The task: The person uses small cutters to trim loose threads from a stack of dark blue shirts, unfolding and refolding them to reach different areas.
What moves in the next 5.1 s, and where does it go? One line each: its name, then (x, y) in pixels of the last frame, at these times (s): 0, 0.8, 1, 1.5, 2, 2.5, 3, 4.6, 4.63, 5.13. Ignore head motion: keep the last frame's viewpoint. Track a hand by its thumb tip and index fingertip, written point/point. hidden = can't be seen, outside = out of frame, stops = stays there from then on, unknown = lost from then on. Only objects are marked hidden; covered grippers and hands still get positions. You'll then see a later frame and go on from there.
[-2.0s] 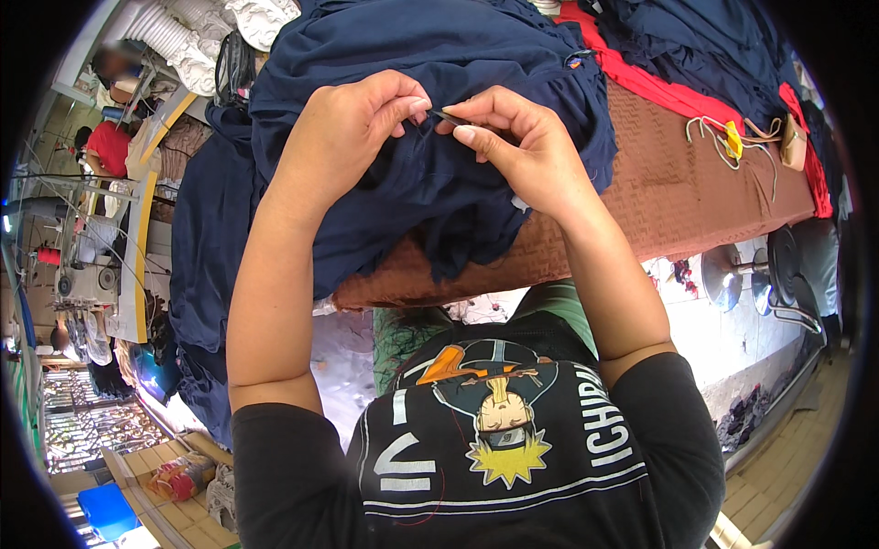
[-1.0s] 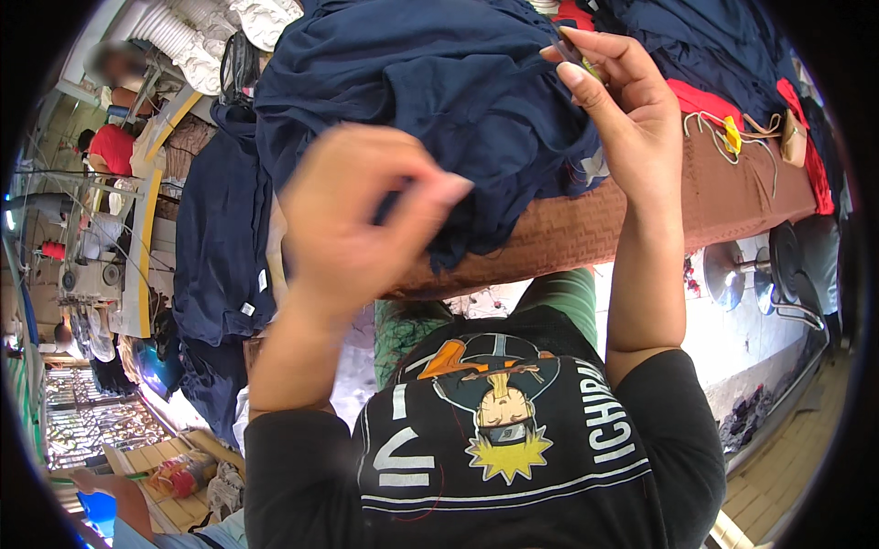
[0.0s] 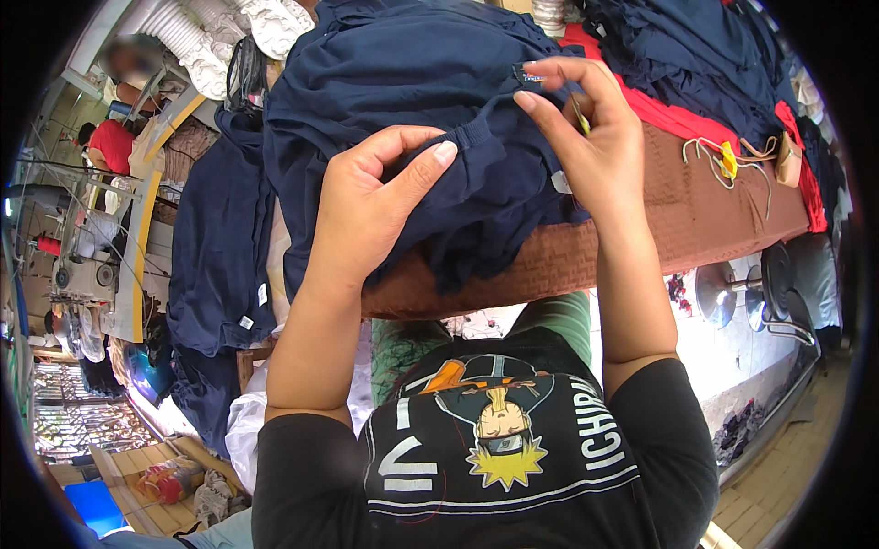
yellow-green thread snips: (578, 114) (539, 179) (545, 159) (536, 148) (551, 160) (557, 159) (579, 160) (593, 180) (602, 178) (620, 195)
dark blue shirt with logo patch: (426, 117) (440, 108) (442, 107) (444, 108) (447, 109) (450, 111) (453, 95) (415, 137) (425, 129) (389, 141)
left hand: (448, 152)/(452, 140) (455, 148)/(452, 144) (459, 147)/(456, 144) (461, 148)/(462, 148) (470, 173)/(467, 158) (473, 175)/(471, 156) (492, 215)/(492, 173) outside outside (582, 536)/(627, 517)
right hand: (511, 110)/(524, 87) (535, 200)/(527, 162) (544, 174)/(538, 142) (549, 163)/(541, 136) (547, 177)/(527, 139) (548, 174)/(535, 145) (518, 170)/(517, 140) (573, 186)/(588, 153) (577, 187)/(591, 155) (594, 199)/(610, 170)

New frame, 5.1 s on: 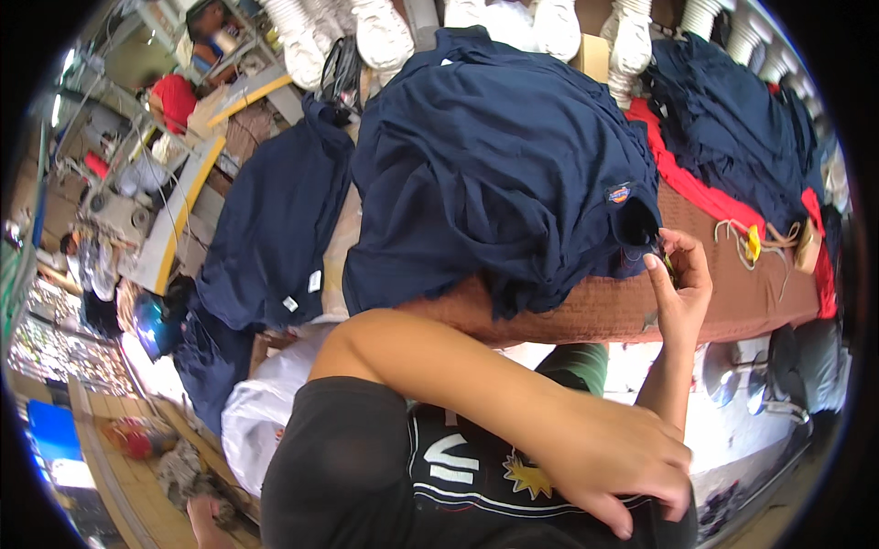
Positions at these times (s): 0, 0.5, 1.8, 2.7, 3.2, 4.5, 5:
yellow-green thread snips: (665, 257) (557, 246) (639, 176) (643, 240) (651, 243) (639, 241) (613, 243)
dark blue shirt with logo patch: (494, 172) (484, 167) (534, 177) (585, 158) (597, 161) (631, 181) (585, 179)
left hand: (611, 535)/(652, 517) (663, 475)/(684, 463) (518, 157)/(511, 119) (582, 206)/(581, 181) (598, 219)/(613, 204) (636, 274)/(592, 263) (586, 221)/(584, 212)
right hand: (644, 257)/(660, 235) (545, 245)/(552, 197) (597, 163)/(606, 148) (612, 221)/(614, 214) (622, 225)/(621, 222) (630, 240)/(637, 226) (588, 236)/(599, 221)

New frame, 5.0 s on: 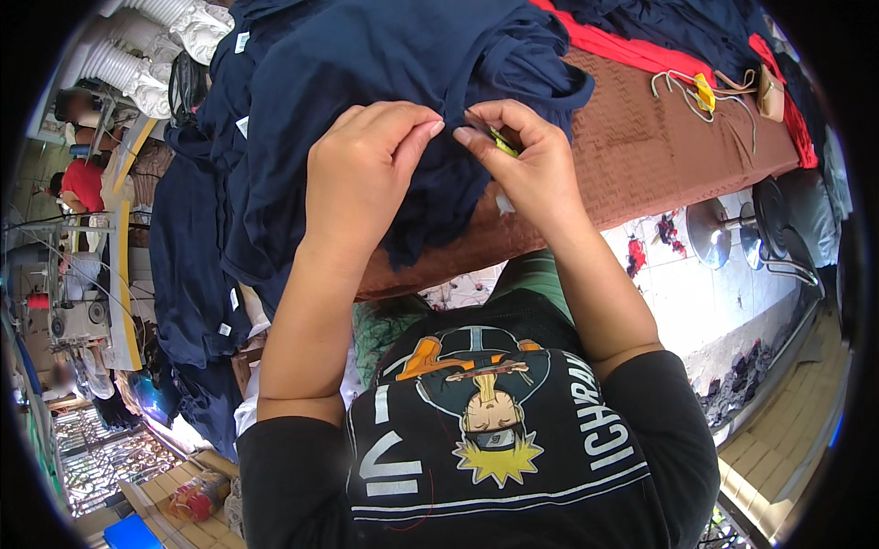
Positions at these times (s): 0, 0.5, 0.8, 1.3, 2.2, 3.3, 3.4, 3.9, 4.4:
yellow-green thread snips: (497, 137) (487, 132) (519, 127) (506, 136) (504, 137) (507, 146) (517, 135) (510, 130) (489, 166)
dark blue shirt with logo patch: (405, 80) (406, 68) (408, 72) (404, 82) (399, 77) (402, 85) (403, 85) (398, 84) (384, 115)
left hand: (436, 127)/(428, 117) (432, 103)/(421, 99) (386, 244)/(379, 205) (441, 140)/(428, 128) (448, 121)/(442, 119) (437, 139)/(438, 129) (436, 135)/(438, 128) (390, 199)/(384, 227) (418, 176)/(412, 164)
right hand: (457, 141)/(469, 116) (467, 139)/(482, 114) (489, 131)/(508, 108) (467, 139)/(476, 121) (487, 149)/(501, 130) (470, 157)/(483, 128) (486, 141)/(504, 111) (499, 139)/(515, 117) (472, 174)/(480, 147)

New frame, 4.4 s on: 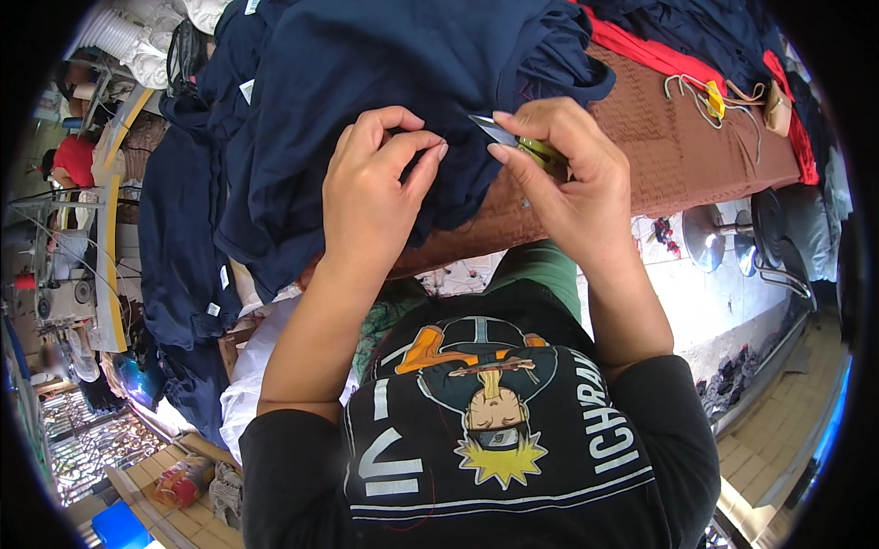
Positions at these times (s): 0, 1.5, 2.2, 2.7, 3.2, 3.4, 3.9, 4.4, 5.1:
yellow-green thread snips: (525, 144) (619, 124) (637, 128) (638, 53) (666, 126) (670, 144) stops
dark blue shirt with logo patch: (405, 85) (412, 94) (442, 98) (380, 61) (420, 40) (431, 39) (369, 39) (361, 73) (343, 89)
left hand: (435, 152)/(430, 139) (404, 156)/(394, 145) (393, 161)/(395, 87) unknown
right hand: (498, 152)/(509, 125) (577, 121)/(607, 89) (593, 123)/(624, 93) (611, 53)/(625, 29) (642, 116)/(655, 110) (589, 104)/(601, 78) (637, 99)/(641, 80) (677, 176)/(665, 151) (491, 89)/(501, 117)

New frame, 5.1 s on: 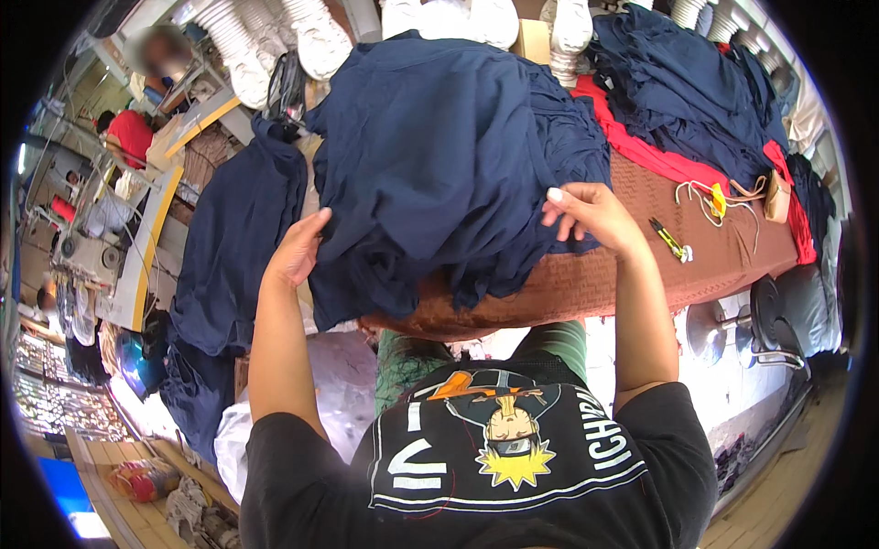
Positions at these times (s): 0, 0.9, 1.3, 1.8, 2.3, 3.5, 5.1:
yellow-green thread snips: (668, 237) (668, 237) (668, 237) (668, 237) (668, 237) (619, 143) (698, 52)
dark blue shirt with logo patch: (433, 165) (230, 344) (112, 418) (197, 388) stops
dark blue shirt with logo patch: hidden hidden (454, 153) (454, 153) (454, 153) (492, 164) (416, 187)
left hand: (324, 212)/(338, 212) (101, 458)/(96, 446) (94, 503)/(94, 506) (249, 460)/(239, 469) (349, 251)/(332, 234) (489, 88)/(488, 72) unknown

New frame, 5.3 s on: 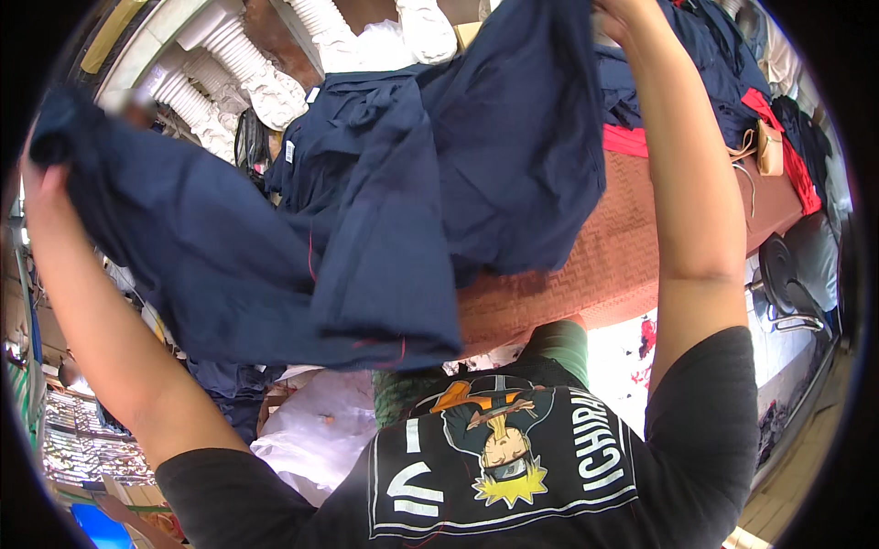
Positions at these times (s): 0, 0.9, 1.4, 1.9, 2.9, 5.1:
yellow-green thread snips: (630, 59) (636, 211) (634, 213) (631, 215) (631, 215) hidden
dark blue shirt with logo patch: (378, 226) (418, 235) (430, 260) (313, 112) (400, 163) (411, 160)
left hand: (64, 96)/(76, 81) (452, 342)/(462, 282) (405, 365)/(430, 311) (110, 87)/(128, 39) (284, 200)/(299, 171) unknown
right hand: outside (602, 160)/(612, 149) (412, 203)/(389, 179) unknown

